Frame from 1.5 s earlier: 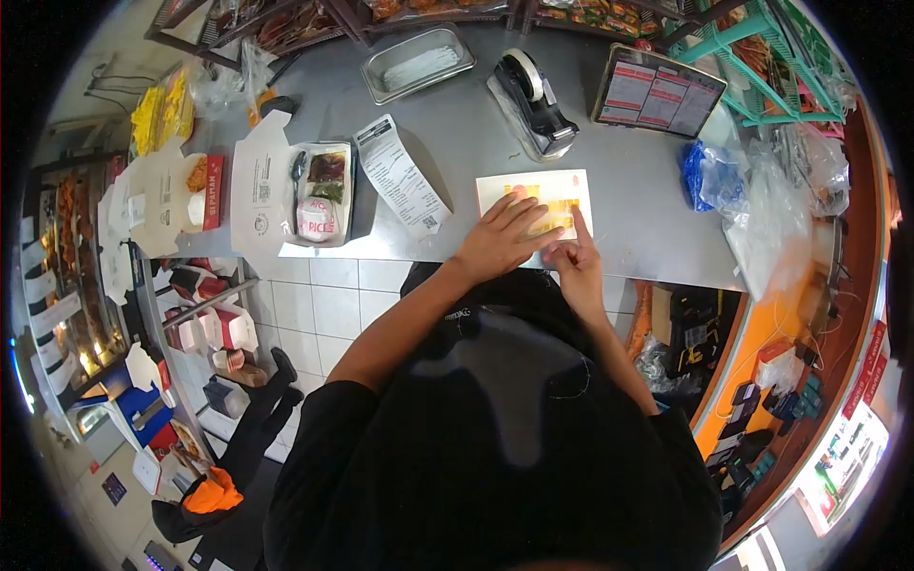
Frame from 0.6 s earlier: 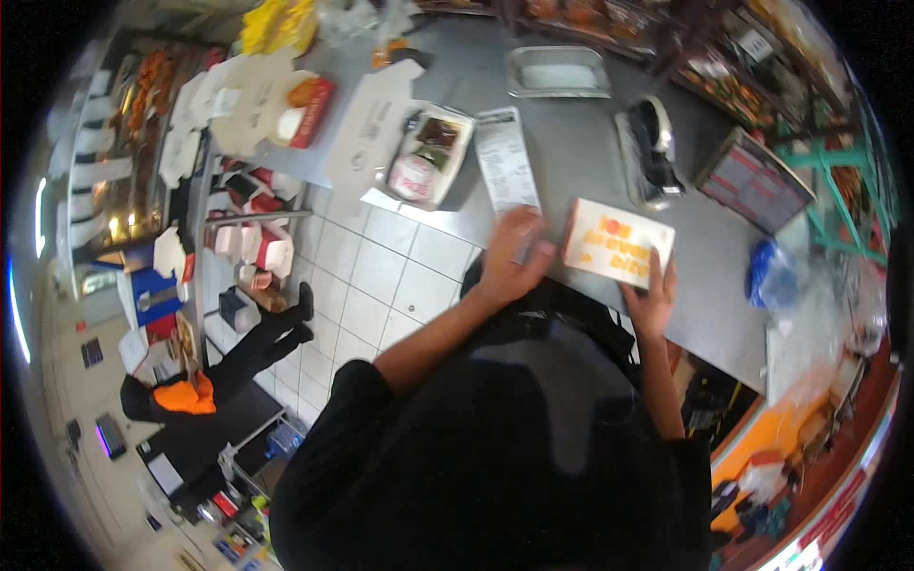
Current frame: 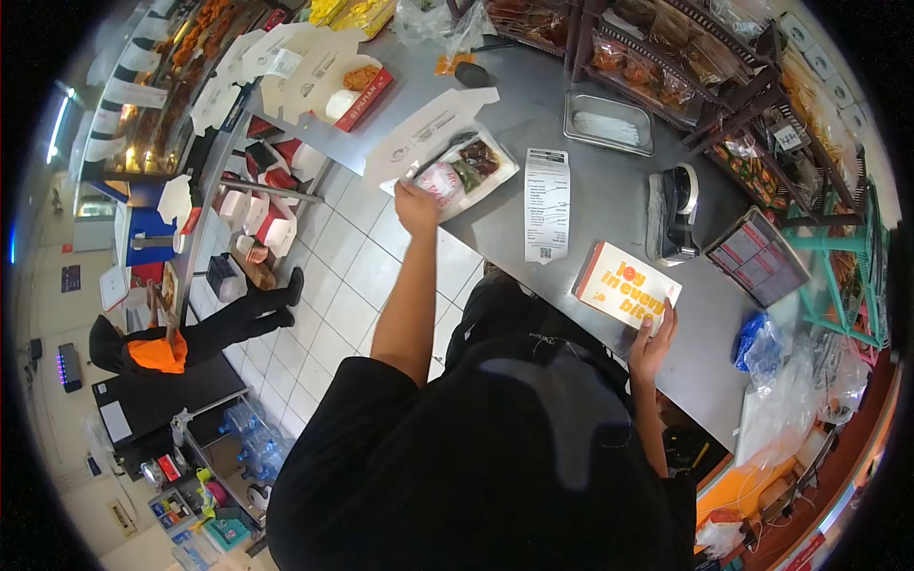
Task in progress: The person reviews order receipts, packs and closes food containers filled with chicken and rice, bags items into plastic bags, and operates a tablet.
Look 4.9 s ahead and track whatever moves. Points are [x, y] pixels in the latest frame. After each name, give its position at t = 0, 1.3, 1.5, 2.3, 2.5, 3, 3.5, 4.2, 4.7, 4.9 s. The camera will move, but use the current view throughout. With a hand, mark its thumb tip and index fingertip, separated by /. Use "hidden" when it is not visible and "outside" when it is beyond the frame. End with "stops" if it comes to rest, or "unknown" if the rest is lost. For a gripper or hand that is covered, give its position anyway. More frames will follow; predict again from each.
orange Mang Katsu meal box: [460, 171] [405, 133] stops
left hand: [406, 181]/[403, 180] [631, 382]/[639, 370] [631, 385]/[639, 375] [627, 384]/[638, 376] [625, 380]/[638, 374] [474, 175]/[484, 166] [415, 139]/[423, 134] [377, 118]/[378, 121] [376, 127]/[375, 120] [432, 211]/[439, 211]
right hand: [650, 317]/[669, 299] [465, 383]/[441, 363] [459, 378]/[439, 365] [476, 390]/[450, 369] [469, 386]/[442, 367] [579, 310]/[590, 303] [571, 278]/[576, 275] [525, 258]/[532, 252] stops

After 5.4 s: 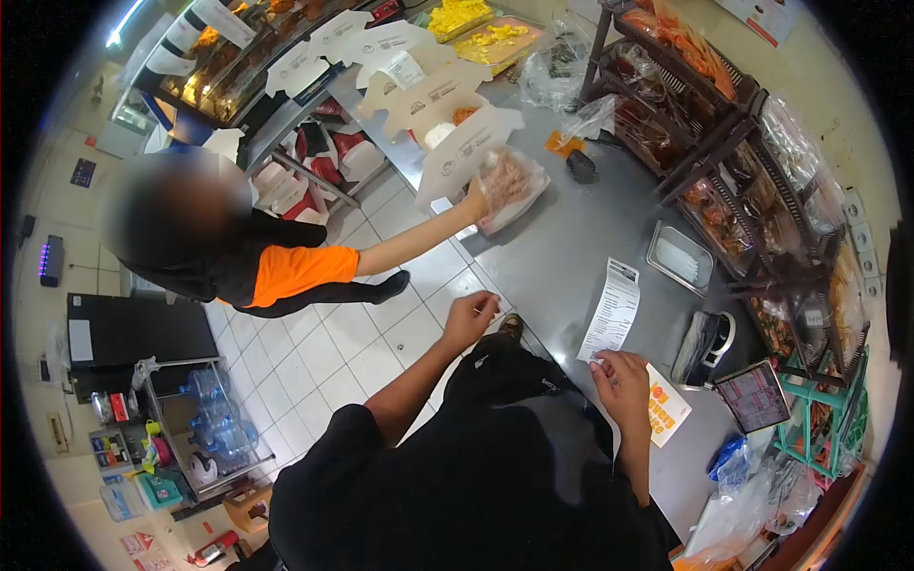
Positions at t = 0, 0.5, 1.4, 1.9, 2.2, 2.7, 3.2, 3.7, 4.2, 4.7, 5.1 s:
orange Mang Katsu meal box: [503, 190] [497, 189] [665, 402] [679, 409] [669, 408] [669, 416] [673, 418] [661, 414] [668, 421] [665, 419] [664, 412]
left hand: [496, 301]/[498, 302] [459, 205]/[458, 209] [653, 371]/[651, 357] [682, 364]/[685, 349] [695, 378]/[688, 362] [700, 391]/[710, 378] [670, 379]/[696, 374] [638, 395]/[631, 379] [652, 396]/[638, 363] [630, 429]/[664, 400] [621, 422]/[655, 409]
right hand: [594, 367]/[600, 359] [589, 351]/[594, 342] [687, 449]/[694, 435] [713, 420]/[727, 397] [711, 410]/[714, 405] [719, 427]/[728, 416] [711, 448]/[716, 442] [679, 445]/[682, 436] [690, 448]/[691, 439] [654, 460]/[676, 444] [660, 456]/[674, 443]

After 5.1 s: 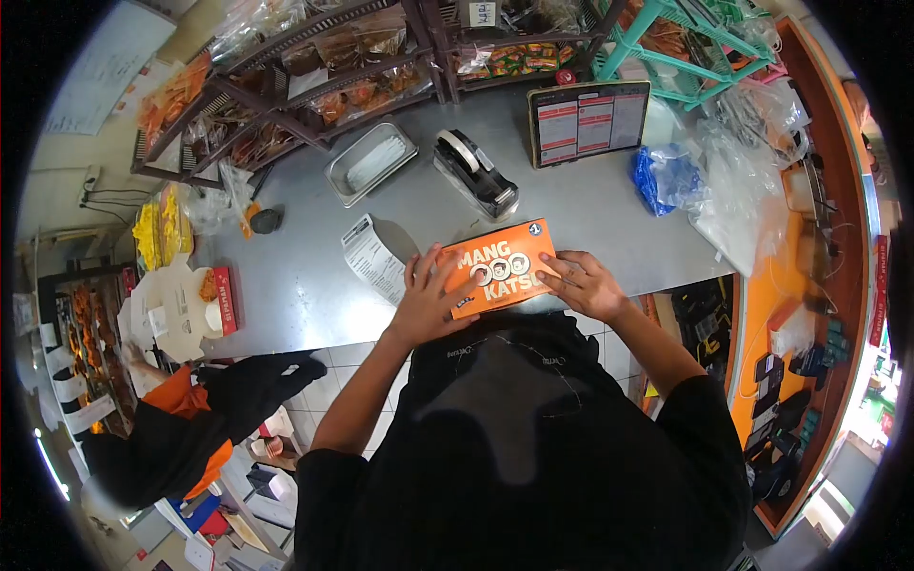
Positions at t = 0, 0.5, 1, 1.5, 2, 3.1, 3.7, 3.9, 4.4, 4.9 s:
printed order receipt: [374, 258] [374, 258] [374, 258] [374, 258] [374, 258] [379, 268] [481, 293] [496, 273] [495, 261] [495, 262]
left hand: [475, 323]/[480, 281] [509, 306]/[521, 295] [509, 304]/[520, 291] [511, 303]/[520, 288] [507, 305]/[519, 282] [365, 262]/[361, 258] [460, 297]/[460, 259] [508, 294]/[518, 259] [529, 275]/[535, 254] [533, 273]/[535, 249]
right hand: [556, 290]/[543, 273] [492, 212]/[505, 171] [509, 162]/[512, 165] [568, 183]/[561, 181] [527, 298]/[540, 253] [586, 192]/[589, 180] [535, 265]/[539, 260] [536, 258]/[551, 240] [505, 159]/[503, 161] [525, 190]/[525, 191]

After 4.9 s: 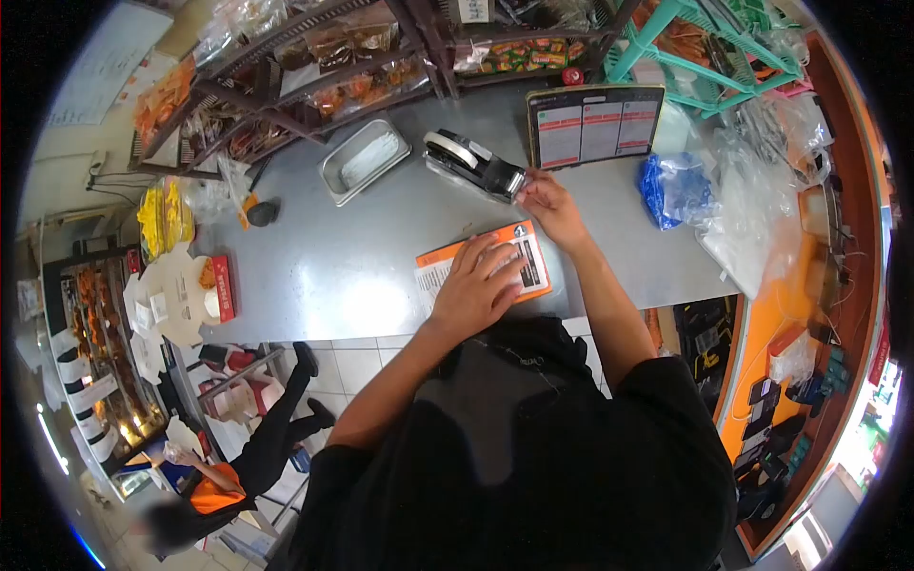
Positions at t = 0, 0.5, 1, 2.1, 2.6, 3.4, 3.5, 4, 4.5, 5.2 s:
large clear plastic bag: hidden hidden hidden hidden hidden hidden hidden [762, 269] [803, 274] [797, 329]
left hand: [518, 289]/[521, 264] [522, 284]/[524, 258] [519, 290]/[531, 266] [655, 306]/[646, 294] [663, 286]/[653, 271] [729, 275]/[726, 259] [731, 271]/[734, 254] [766, 270]/[782, 237] [745, 279]/[755, 249] [820, 295]/[812, 304]
right hand: [519, 196]/[520, 197] [564, 256]/[547, 212] [539, 257]/[533, 232] [735, 248]/[740, 234] [736, 247]/[740, 240] [737, 257]/[739, 250] [741, 255]/[742, 252] [763, 249]/[762, 247] [846, 306]/[841, 305] [859, 273]/[853, 279]

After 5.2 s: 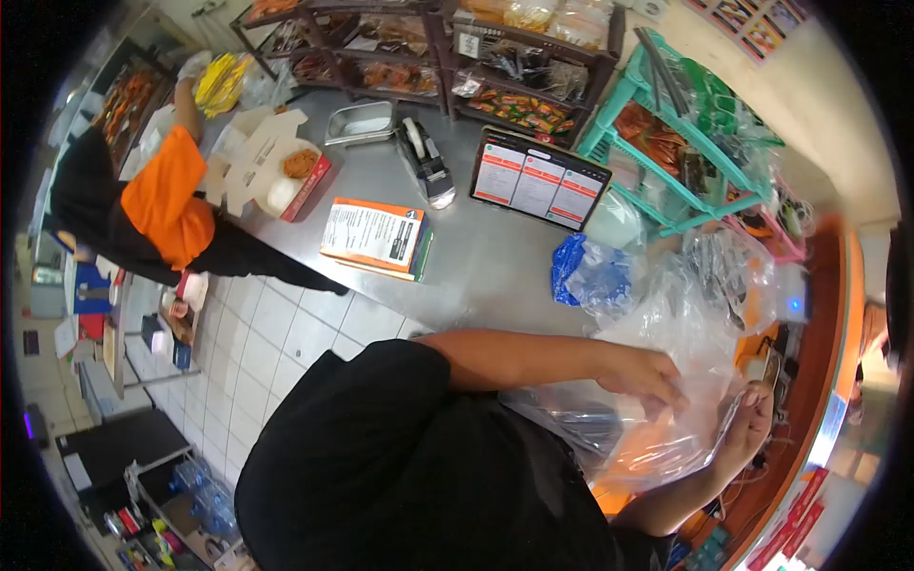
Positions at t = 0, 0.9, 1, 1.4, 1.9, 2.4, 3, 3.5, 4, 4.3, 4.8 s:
large clear plastic bag: [643, 428] [426, 442] [420, 445] [393, 422] [415, 422] [401, 415] [430, 434] [390, 424] [377, 379] [416, 397] [415, 406]
left hand: [688, 402]/[679, 416] [407, 437]/[413, 430] [398, 434]/[396, 422] [383, 415]/[394, 411] [371, 413]/[365, 407] [395, 413]/[385, 422] [389, 408]/[378, 410] [388, 395]/[389, 397] [366, 352]/[375, 355] [386, 386]/[383, 389] [401, 389]/[399, 386]
right hand: [752, 388]/[743, 397] [449, 463]/[447, 473] [442, 460]/[437, 469] [419, 433]/[418, 434] [414, 411]/[418, 419] [374, 436]/[388, 424] [446, 458]/[441, 458] [388, 424]/[396, 409] [396, 420]/[396, 411] [441, 402]/[436, 399] [407, 423]/[439, 404]

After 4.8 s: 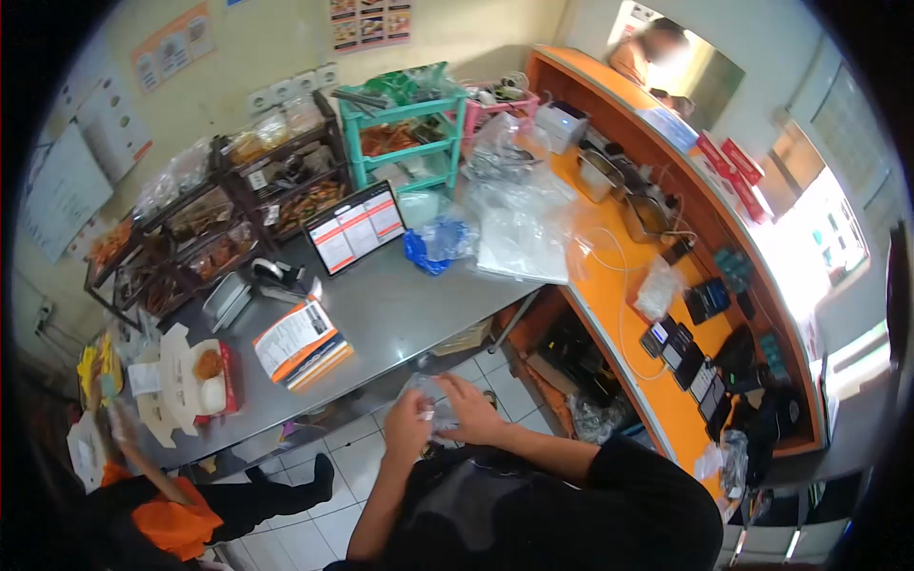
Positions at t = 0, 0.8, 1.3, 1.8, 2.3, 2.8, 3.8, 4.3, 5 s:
printed order receipt: [294, 337] [294, 337] [294, 337] [294, 337] [294, 337] [294, 337] [294, 337] [294, 337] [275, 345]
large clear plastic bag: [433, 403] [475, 411] [429, 428] [356, 423] [399, 364] [419, 328] [436, 346] [366, 439] [380, 525]
small crumpled clear plastic bag: [448, 237] [448, 237] [448, 237] [443, 233] [430, 296] [421, 288] [404, 274] stops
small clear plastic wrapper: hidden hidden hidden hidden hidden [454, 181] [462, 162] [507, 190] hidden
left hand: [412, 405]/[409, 403] [436, 413]/[431, 409] [406, 479]/[392, 464] [387, 405]/[370, 397] [417, 305]/[422, 307] [404, 325]/[409, 325] [399, 336]/[397, 345] [352, 437]/[340, 429] [378, 522]/[365, 512]
right hand: [444, 421]/[441, 379] [540, 407]/[542, 383] [492, 416]/[482, 400] [451, 243]/[448, 232] [436, 264]/[429, 255] [452, 193]/[452, 188] [467, 174]/[464, 175] [453, 246]/[453, 263] [305, 368]/[283, 346]

